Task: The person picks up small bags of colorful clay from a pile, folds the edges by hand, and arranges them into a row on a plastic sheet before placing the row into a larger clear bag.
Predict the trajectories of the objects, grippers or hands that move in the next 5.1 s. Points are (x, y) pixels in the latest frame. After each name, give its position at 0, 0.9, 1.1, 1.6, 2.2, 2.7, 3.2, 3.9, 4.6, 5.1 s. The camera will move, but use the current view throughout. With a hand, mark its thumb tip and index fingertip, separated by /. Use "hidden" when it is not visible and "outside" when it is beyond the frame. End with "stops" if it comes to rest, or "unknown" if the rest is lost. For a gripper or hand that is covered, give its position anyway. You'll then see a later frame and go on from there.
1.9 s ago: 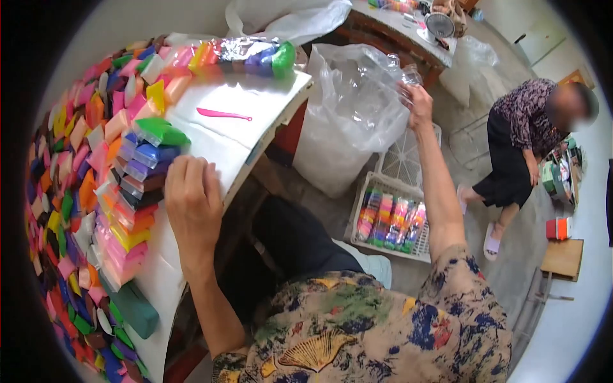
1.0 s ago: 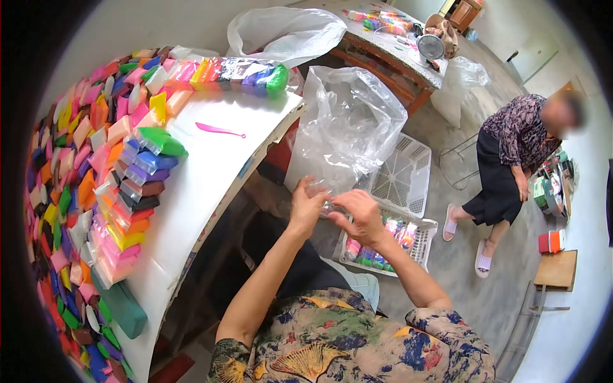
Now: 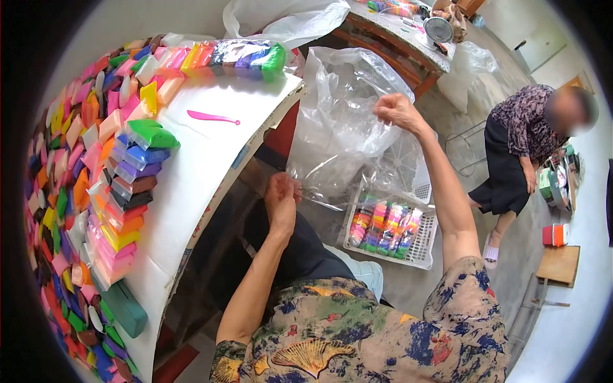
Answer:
clear plastic bag: (340, 168) (390, 162) (388, 165) (326, 204) (324, 232) (296, 243) (334, 211) (280, 249) (171, 266) (168, 253)
spare clear plastic bag: (378, 158) (413, 138) (414, 141) (412, 97) (370, 106) (353, 144) hidden hidden hidden hidden
left hand: (291, 181)/(289, 175) (347, 175)/(355, 183) (339, 176)/(347, 184) (314, 208)/(319, 220) (320, 227)/(319, 228) (325, 234)/(322, 237) (300, 239)/(299, 222) (229, 275)/(224, 258) (184, 279)/(169, 259) (177, 292)/(155, 278)
right hand: (374, 109)/(377, 115) (423, 111)/(424, 119) (419, 115)/(419, 121) (423, 92)/(420, 97) (388, 109)/(399, 113) (327, 250)/(339, 187) (413, 180)/(411, 168) (419, 162)/(403, 142) (206, 266)/(197, 257) (188, 228)/(186, 208)

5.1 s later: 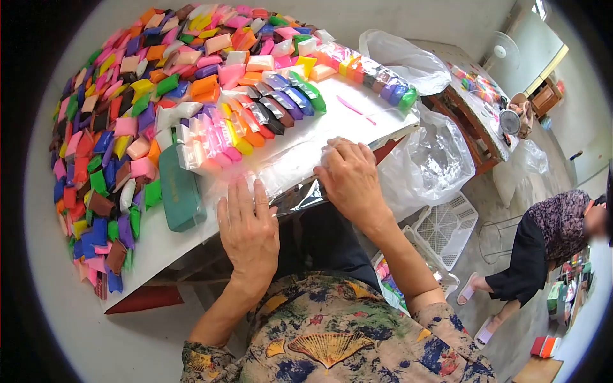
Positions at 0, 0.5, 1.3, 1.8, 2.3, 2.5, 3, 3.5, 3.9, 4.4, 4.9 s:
clear plastic bag: (287, 174) (331, 175) (314, 181) (305, 156) (304, 165) (309, 168) (294, 173) (291, 164) (286, 175) stops
left hand: (266, 210)/(257, 187) (293, 222)/(287, 202) (350, 218)/(345, 191) (302, 186)/(297, 158) (286, 185)/(283, 163) (279, 182)/(270, 158) (265, 200)/(255, 170) (246, 200)/(233, 176) (255, 200)/(241, 170) (303, 181)/(300, 151) (306, 183)/(299, 154)
right hand: (318, 166)/(325, 152) (364, 175)/(386, 156) (358, 186)/(355, 159) (305, 177)/(298, 157) (303, 167)/(316, 154) (302, 160)/(317, 144) (285, 178)/(304, 146) (301, 167)/(332, 133) (306, 164)/(320, 140) (313, 152)/(327, 129) (303, 151)/(324, 123)

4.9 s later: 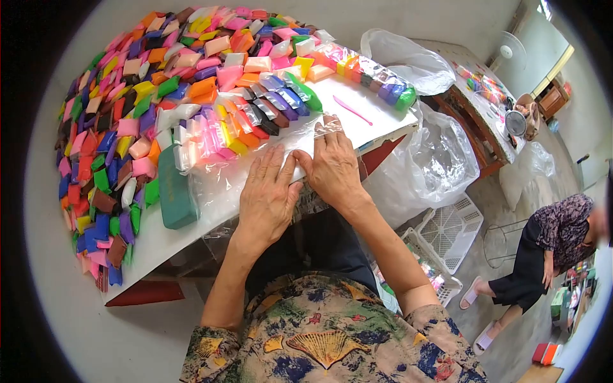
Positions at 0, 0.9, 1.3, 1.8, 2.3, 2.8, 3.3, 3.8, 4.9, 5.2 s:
clear plastic bag: (283, 177) (273, 182) (275, 183) (280, 181) (284, 184) (281, 181) (282, 182) (270, 177) (268, 180) (266, 182)
green and blue clay packets: (301, 96) (301, 96) (301, 96) (301, 96) (301, 96) (301, 96) (301, 96) (301, 96) (336, 83) (349, 156)
left hand: (298, 184)/(291, 154) (234, 187)/(205, 168) (244, 186)/(210, 174) (251, 188)/(219, 173) (290, 177)/(283, 151) (302, 174)/(295, 147) (307, 173)/(304, 142) (307, 172)/(305, 145) (305, 167)/(305, 135) (306, 164)/(313, 131)
right hand: (296, 152)/(318, 124) (302, 160)/(321, 132) (302, 160)/(318, 132) (302, 160)/(317, 130) (305, 162)/(319, 132) (306, 160)/(316, 132) (314, 164)/(319, 140) (293, 101)/(312, 79) (325, 83)/(340, 79) (344, 163)/(362, 136)

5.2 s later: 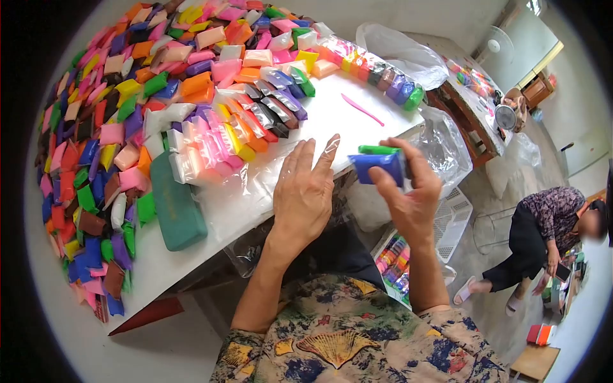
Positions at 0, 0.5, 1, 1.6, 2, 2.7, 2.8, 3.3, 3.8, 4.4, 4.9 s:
green and blue clay packets: (377, 164) (345, 148) (348, 137) (342, 133) (347, 129) (345, 124) (345, 123) (341, 122) stops
purple and brown clay packets: (287, 109) (287, 109) (287, 109) (287, 109) (287, 109) (287, 109) (287, 109) (287, 109) (287, 109) (281, 94) (308, 78)
left hand: (326, 171)/(333, 136) (325, 176)/(323, 127) (324, 179)/(324, 145) (323, 183)/(325, 154) (334, 152)/(329, 136) (338, 158)/(329, 137) (337, 157)/(328, 134) (332, 159)/(326, 130) (335, 167)/(328, 133) (336, 169)/(334, 139) (331, 169)/(327, 136)
right hand: (372, 172)/(390, 143) (339, 159)/(362, 132) (340, 145)/(371, 131) (334, 141)/(365, 132) (342, 144)/(369, 130) (351, 143)/(368, 122) (350, 141)/(368, 121) (342, 133)/(362, 127) (314, 90)/(333, 76) (286, 114)/(303, 106) (306, 83)/(329, 75)

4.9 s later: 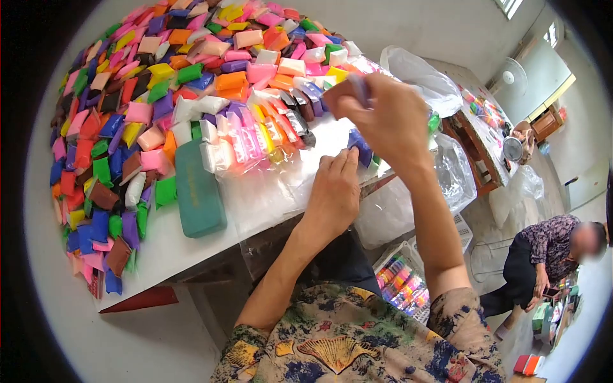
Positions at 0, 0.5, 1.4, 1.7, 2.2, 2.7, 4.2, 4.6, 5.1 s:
purple and brown clay packets: (346, 95) (370, 170) (353, 155) (351, 150) stops
black and red clay packets: (297, 126) (297, 126) (297, 126) (297, 126) (297, 126) (297, 126) (358, 112) (353, 174) (342, 171)
left hand: (353, 180)/(352, 150) (342, 176)/(349, 146) (336, 181)/(327, 152) (333, 184)/(329, 151) (340, 183)/(336, 152) (340, 179)/(333, 149) (334, 183)/(329, 147) (331, 181)/(318, 141) (324, 188)/(313, 154)
right hand: (345, 99)/(365, 95) (373, 174)/(379, 163) (352, 170)/(370, 157) (346, 164)/(367, 154) (351, 166)/(363, 159) (376, 138)/(387, 134) (366, 111)/(377, 95) (359, 175)/(366, 160) (347, 176)/(362, 157)

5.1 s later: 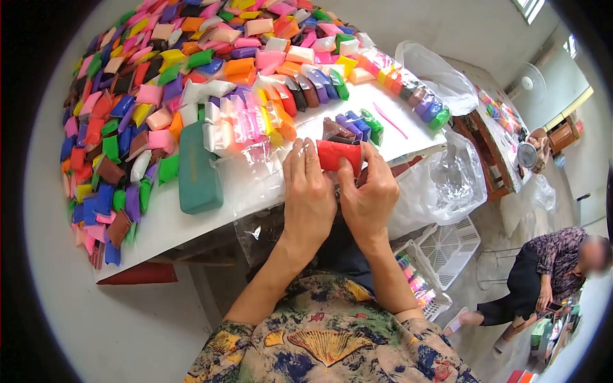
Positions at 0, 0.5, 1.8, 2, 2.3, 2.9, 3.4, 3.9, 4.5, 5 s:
black and red clay packets: (340, 156) (326, 142) hidden hidden hidden (329, 136) stops
orange and yellow clay packets: (279, 124) (279, 124) (279, 124) (276, 132) (279, 125) (321, 87) (343, 171) (336, 165) (318, 156) (312, 146)
left hand: (320, 173)/(310, 138) (316, 175)/(309, 146) (328, 172)/(328, 158) (327, 172)/(326, 157) (326, 172)/(326, 158) (323, 174)/(322, 149) (313, 173)/(316, 134) (305, 179)/(304, 139) (306, 178)/(301, 162) (301, 175)/(291, 147)
right hand: (344, 162)/(360, 143) (329, 161)/(344, 143) (252, 124)/(290, 120) (260, 122)/(292, 116) (271, 127)/(293, 122) (318, 90)/(336, 81) (342, 177)/(347, 157) (337, 178)/(351, 155) (318, 172)/(337, 151) (320, 169)/(328, 161)

